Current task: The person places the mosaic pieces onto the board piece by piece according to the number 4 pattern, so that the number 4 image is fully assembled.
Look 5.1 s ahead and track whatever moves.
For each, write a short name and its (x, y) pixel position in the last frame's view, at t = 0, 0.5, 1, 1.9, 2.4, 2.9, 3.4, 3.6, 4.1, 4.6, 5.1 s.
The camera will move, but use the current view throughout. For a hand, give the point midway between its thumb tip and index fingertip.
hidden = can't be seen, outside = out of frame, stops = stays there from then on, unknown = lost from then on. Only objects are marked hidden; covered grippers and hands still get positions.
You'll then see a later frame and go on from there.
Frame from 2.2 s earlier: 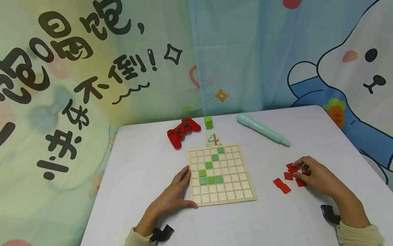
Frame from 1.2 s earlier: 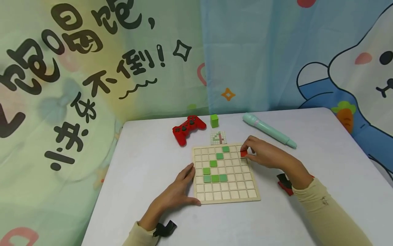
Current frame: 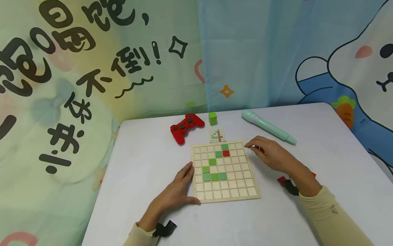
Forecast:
red square mosaic tile: (290, 188) (290, 188) (290, 188) (290, 188) (282, 175) (232, 160) (227, 161) stops
right hand: (253, 149) (314, 159) (301, 179) (291, 187) (283, 174) (236, 160) (230, 161) (231, 161) (278, 169) (280, 181) (283, 178)

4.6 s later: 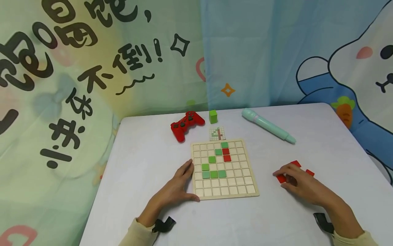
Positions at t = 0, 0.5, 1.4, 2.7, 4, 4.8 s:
red square mosaic tile: (281, 178) (281, 176) (231, 166) stops
red square mosaic tile: (310, 173) (310, 173) (310, 173) (309, 174) (249, 170) (230, 173)
right hand: (278, 179) (281, 176) (234, 167) (309, 167) (252, 171) (236, 174)

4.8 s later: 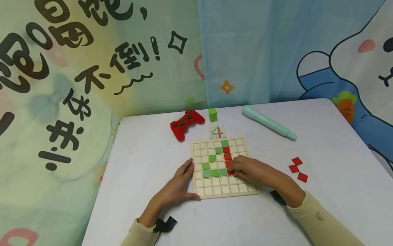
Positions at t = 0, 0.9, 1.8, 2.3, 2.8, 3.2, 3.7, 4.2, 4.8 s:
red square mosaic tile: (303, 177) (303, 178) (260, 170) (234, 178) stops
red square mosaic tile: (294, 169) (294, 169) (294, 169) (294, 169) (294, 169) (294, 169) (294, 169) (294, 169) (257, 175)
right hand: (237, 173) (302, 177) (263, 171) (236, 178) (237, 181) (238, 181) (291, 166) (293, 171) (259, 175)

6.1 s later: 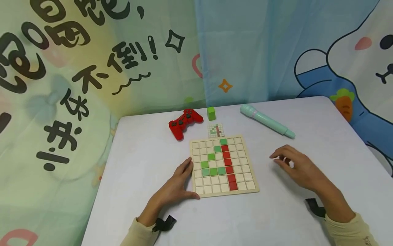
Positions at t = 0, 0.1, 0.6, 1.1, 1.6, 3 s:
red square mosaic tile: (295, 159) (295, 159) (295, 159) (295, 161) (251, 167) (238, 168)
right hand: (274, 161) (287, 156) (299, 157) (295, 161) (255, 166) (242, 171)

